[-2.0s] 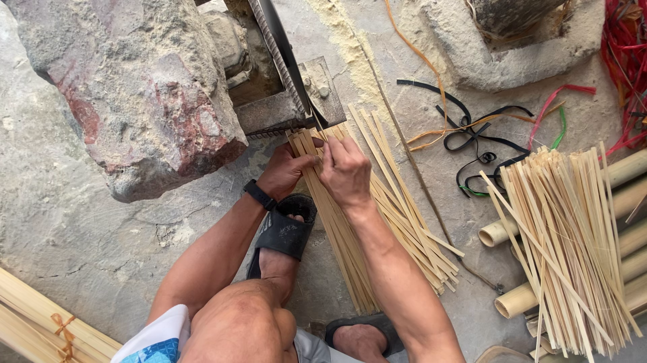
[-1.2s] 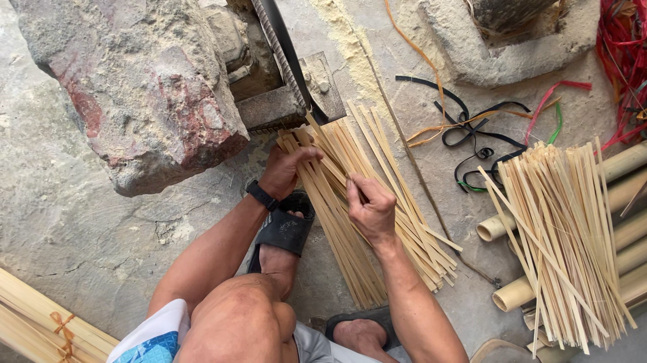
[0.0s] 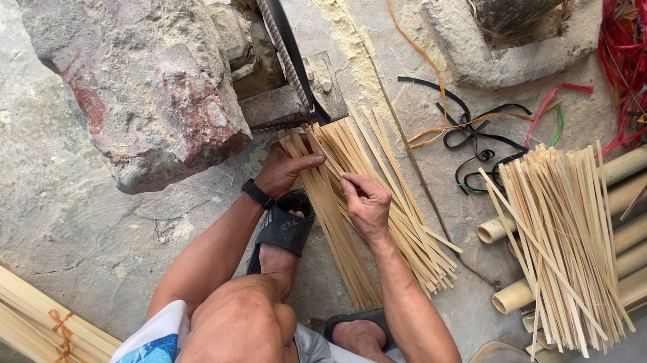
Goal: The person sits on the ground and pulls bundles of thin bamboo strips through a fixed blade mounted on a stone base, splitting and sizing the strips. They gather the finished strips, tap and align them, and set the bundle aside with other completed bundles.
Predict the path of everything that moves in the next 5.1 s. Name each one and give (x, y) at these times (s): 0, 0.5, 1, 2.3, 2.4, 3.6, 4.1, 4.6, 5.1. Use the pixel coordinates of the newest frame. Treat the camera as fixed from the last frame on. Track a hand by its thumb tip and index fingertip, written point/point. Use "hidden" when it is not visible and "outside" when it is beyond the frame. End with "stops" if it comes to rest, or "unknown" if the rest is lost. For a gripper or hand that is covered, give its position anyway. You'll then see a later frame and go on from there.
right hand: (343, 181)/(341, 176) (329, 138)/(331, 141) (348, 168)/(347, 163) (347, 180)/(352, 168) (341, 184)/(341, 177) (338, 152)/(337, 148) (344, 179)/(344, 172) (329, 142)/(331, 143) (340, 157)/(339, 155)

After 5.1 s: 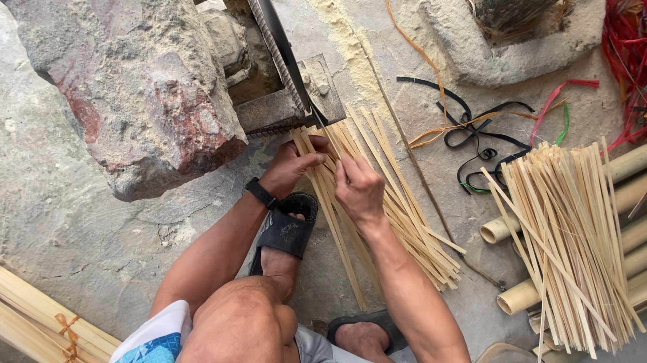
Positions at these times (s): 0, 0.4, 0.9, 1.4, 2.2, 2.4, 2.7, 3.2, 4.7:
bundle of thin bamboo strips: (399, 206) (399, 206) (399, 206) (399, 206) (399, 206) (399, 206) (399, 206) (399, 206) (367, 212)
left hand: (323, 156)/(326, 143) (325, 157)/(323, 148) (320, 155)/(323, 147) (324, 153)/(325, 145) (321, 164)/(324, 147) (320, 163)/(323, 152) (327, 157)/(330, 152) (319, 158)/(324, 149) (377, 216)/(375, 217)
right hand: (338, 160)/(338, 158) (345, 166)/(350, 160) (327, 144)/(327, 140) (342, 165)/(341, 159) (335, 153)/(335, 146) (330, 146)/(330, 138) (344, 184)/(344, 178) (334, 152)/(332, 153) (358, 234)/(383, 214)

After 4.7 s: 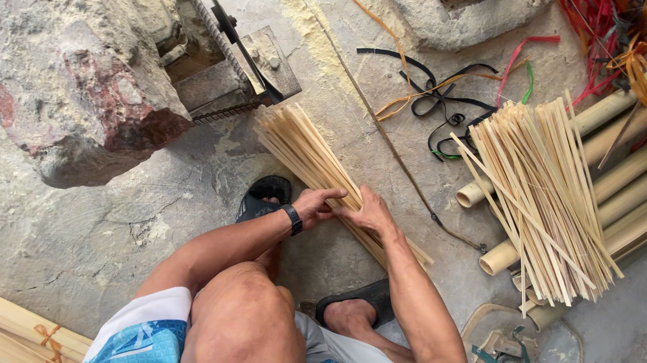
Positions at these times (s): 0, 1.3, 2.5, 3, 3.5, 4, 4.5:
bundle of thin bamboo strips: (332, 184) (341, 223) (506, 331) (439, 252) (594, 235) (590, 214) (581, 217)
left hand: (346, 189)/(346, 191) (355, 212)/(357, 211) (525, 351)/(580, 310) (461, 239)/(462, 206) (372, 200)/(371, 181) (299, 182)/(296, 176) (290, 208)/(288, 194)
right hand: (330, 209)/(355, 188) (347, 248)/(350, 222) (414, 323)/(492, 267) (405, 271)/(431, 231) (583, 258)/(596, 236) (572, 204)/(619, 194) (571, 225)/(604, 211)

